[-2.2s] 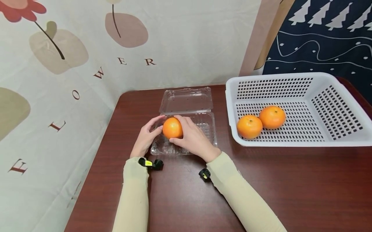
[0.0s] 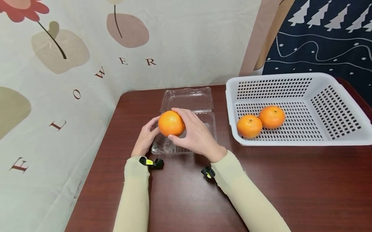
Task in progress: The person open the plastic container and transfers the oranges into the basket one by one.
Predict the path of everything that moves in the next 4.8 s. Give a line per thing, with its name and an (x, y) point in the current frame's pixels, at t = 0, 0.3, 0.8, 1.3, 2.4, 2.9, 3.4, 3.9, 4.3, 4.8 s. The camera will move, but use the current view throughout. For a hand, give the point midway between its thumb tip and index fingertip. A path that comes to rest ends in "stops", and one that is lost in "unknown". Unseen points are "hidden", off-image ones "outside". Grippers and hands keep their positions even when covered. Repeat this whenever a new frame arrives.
orange: (171, 124) (171, 124) (176, 120) (182, 115) (186, 122) (193, 124) (206, 121) (219, 117) (230, 113) (242, 109)
right hand: (165, 124) (165, 123) (169, 118) (176, 112) (178, 122) (186, 124) (199, 122) (212, 117) (226, 113) (236, 108)

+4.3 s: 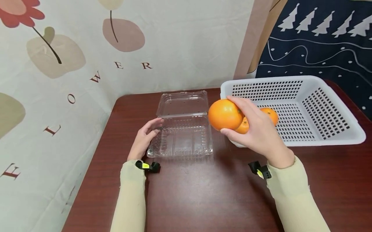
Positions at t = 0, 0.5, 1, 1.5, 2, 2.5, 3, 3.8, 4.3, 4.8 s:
orange: (226, 115) (237, 111) (248, 112) (259, 111) (270, 112) (275, 114) (286, 114) (292, 111) (298, 97) (293, 88)
right hand: (221, 116) (231, 111) (241, 109) (252, 106) (263, 108) (268, 111) (276, 112) (283, 112) (290, 95) (285, 84)

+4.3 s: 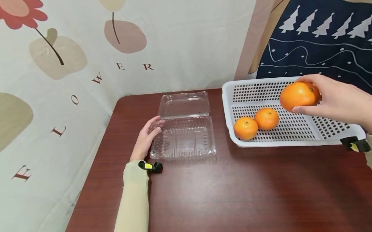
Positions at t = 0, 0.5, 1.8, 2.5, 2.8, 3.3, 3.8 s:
orange: (299, 97) (294, 88) (255, 94) (251, 100) (250, 102) (251, 105) (248, 106)
right hand: (291, 95) (286, 85) (249, 92) (243, 100) (243, 102) (244, 105) (241, 107)

